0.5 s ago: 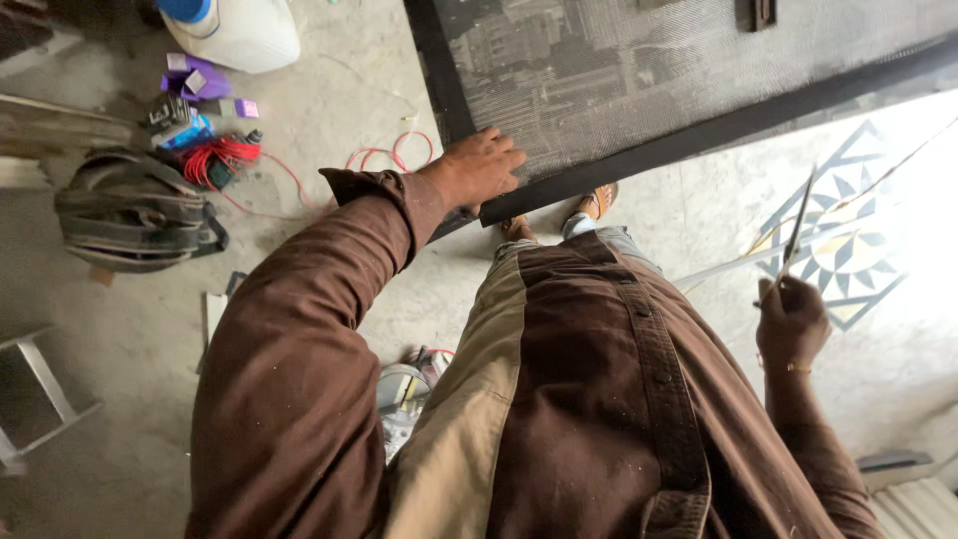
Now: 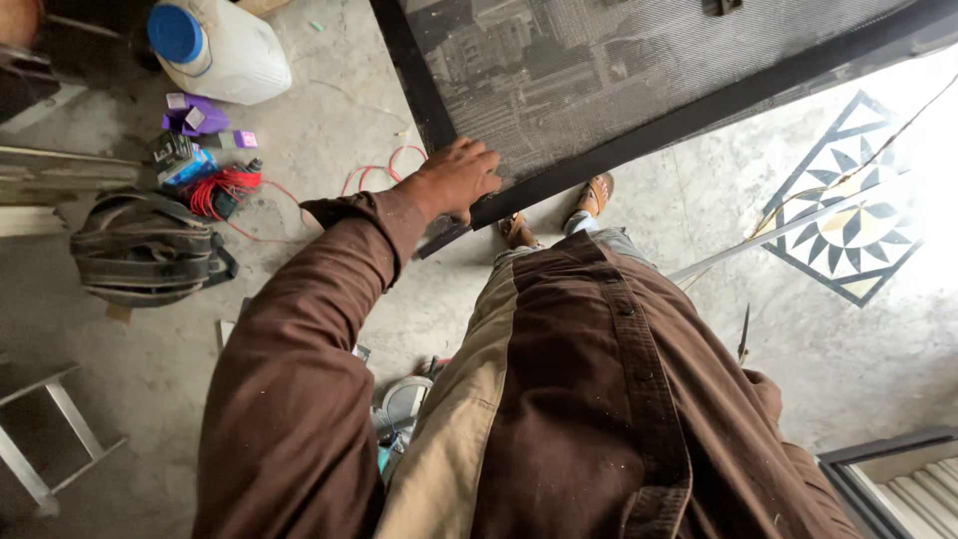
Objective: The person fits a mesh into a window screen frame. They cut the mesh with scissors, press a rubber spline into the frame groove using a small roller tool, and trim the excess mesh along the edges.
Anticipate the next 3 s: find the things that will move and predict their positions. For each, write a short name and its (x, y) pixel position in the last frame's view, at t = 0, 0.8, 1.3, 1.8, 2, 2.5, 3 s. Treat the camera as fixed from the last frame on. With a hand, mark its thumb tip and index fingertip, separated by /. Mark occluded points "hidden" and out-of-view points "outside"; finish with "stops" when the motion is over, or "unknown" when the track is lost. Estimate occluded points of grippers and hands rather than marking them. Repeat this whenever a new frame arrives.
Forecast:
metal scissors: (744, 344) (702, 337) (695, 314) (702, 296) (703, 295) (780, 271) outside
left hand: (465, 219)/(489, 190) (485, 217)/(479, 180) (488, 211)/(480, 180) (491, 213)/(482, 183) (486, 213)/(479, 177) (563, 124)/(550, 111) outside
right hand: (732, 356)/(739, 363) (691, 345)/(691, 352) (684, 323)/(685, 331) (691, 308)/(691, 315) (693, 306)/(692, 312) (768, 281)/(761, 286) outside

